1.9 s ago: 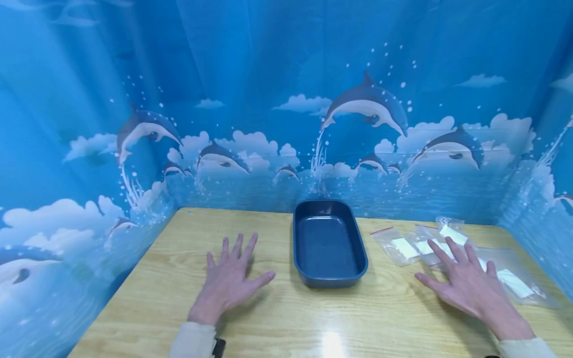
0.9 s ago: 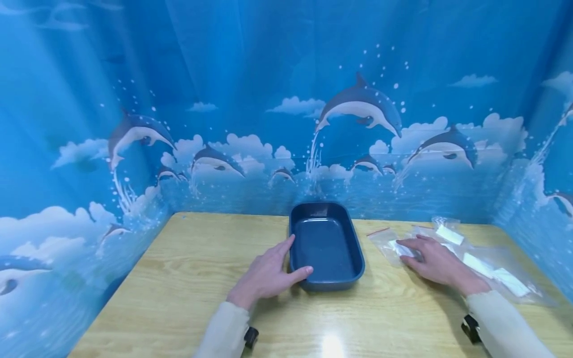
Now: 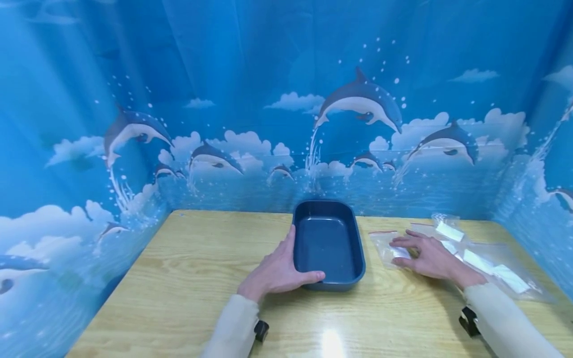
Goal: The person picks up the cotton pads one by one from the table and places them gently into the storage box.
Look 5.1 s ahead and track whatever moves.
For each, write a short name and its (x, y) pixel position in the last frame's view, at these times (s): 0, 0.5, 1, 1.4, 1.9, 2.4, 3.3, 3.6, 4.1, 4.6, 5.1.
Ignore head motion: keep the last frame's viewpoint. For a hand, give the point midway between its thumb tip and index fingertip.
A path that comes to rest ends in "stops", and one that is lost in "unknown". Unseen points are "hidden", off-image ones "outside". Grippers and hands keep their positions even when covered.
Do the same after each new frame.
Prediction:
cotton pad in small clear zip bag: (396, 250) (397, 249) (397, 247) (395, 243) (382, 234) (355, 231) (337, 240) (333, 241) (330, 258) stops
right hand: (391, 253) (395, 248) (396, 245) (395, 241) (382, 234) (356, 231) (335, 240) (332, 243) (331, 242) (336, 233) (351, 232)

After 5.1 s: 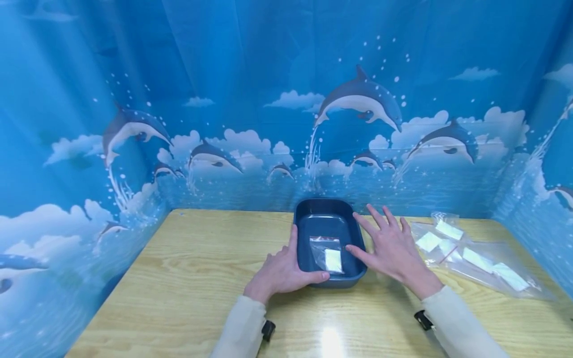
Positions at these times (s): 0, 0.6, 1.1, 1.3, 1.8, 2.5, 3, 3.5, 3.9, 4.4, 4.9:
right hand: (351, 231) (373, 230) (388, 232) (394, 232) (410, 232) (425, 238) (423, 244) (424, 251) (426, 251) (426, 245) (419, 246)

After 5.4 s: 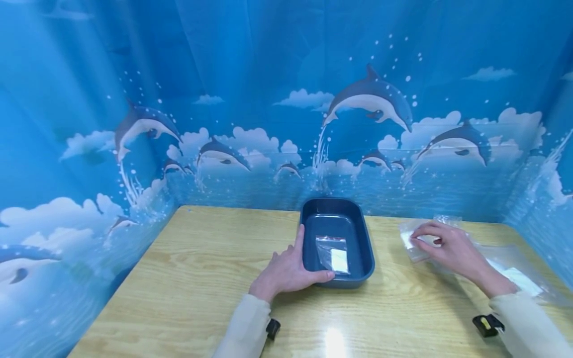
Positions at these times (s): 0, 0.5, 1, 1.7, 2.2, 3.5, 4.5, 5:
cotton pad in small clear zip bag: (412, 240) (390, 229) (364, 223) (342, 224) (334, 226) (329, 232) stops
right hand: (412, 242) (390, 231) (366, 225) (342, 224) (335, 226) (337, 228) (372, 229) (388, 231)

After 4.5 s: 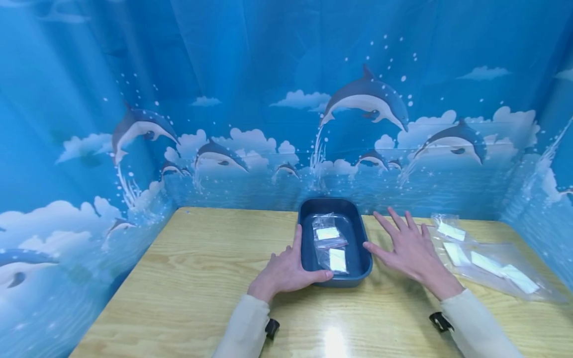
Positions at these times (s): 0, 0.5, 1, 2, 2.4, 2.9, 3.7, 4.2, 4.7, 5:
cotton pad in large clear zip bag: (487, 264) (487, 264) (487, 264) (487, 264) (487, 264) (487, 264) (484, 265) (480, 264) (475, 263) (470, 263)
right hand: (370, 228) (385, 230) (399, 235) (441, 246) (463, 254) (479, 265) (479, 272) (482, 273) (472, 266) (469, 261)

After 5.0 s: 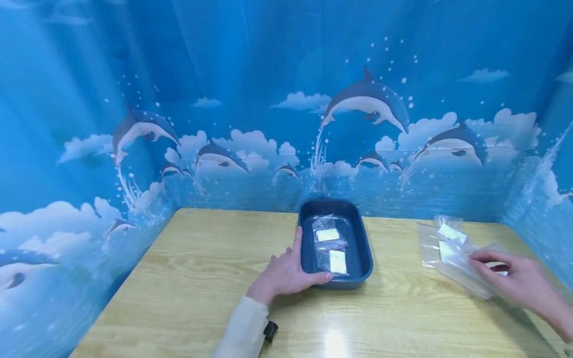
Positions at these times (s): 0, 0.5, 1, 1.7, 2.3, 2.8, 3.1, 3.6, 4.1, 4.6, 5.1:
cotton pad in large clear zip bag: (471, 266) (458, 262) (437, 254) (416, 249) (390, 235) (367, 228) (353, 229) (339, 230) (335, 237) (336, 241) (338, 244)
right hand: (469, 263) (456, 258) (435, 250) (414, 245) (390, 230) (369, 223) (358, 226) (343, 229) (337, 234) (338, 235) (336, 230)

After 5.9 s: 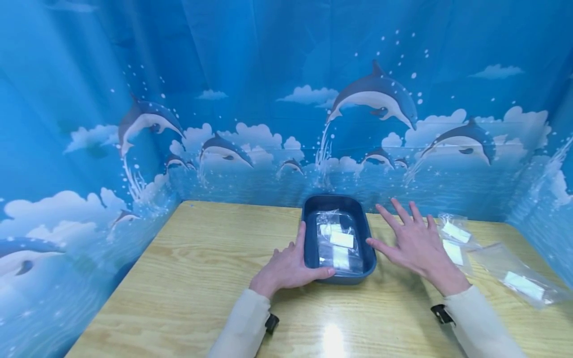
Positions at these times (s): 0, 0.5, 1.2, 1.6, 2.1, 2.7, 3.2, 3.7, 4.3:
cotton pad in medium clear zip bag: (452, 252) (452, 252) (452, 252) (452, 252) (449, 248) (448, 251) (448, 251) (440, 254) (417, 253)
right hand: (372, 223) (399, 226) (420, 235) (431, 241) (437, 249) (439, 248) (440, 248) (431, 250) (408, 252)

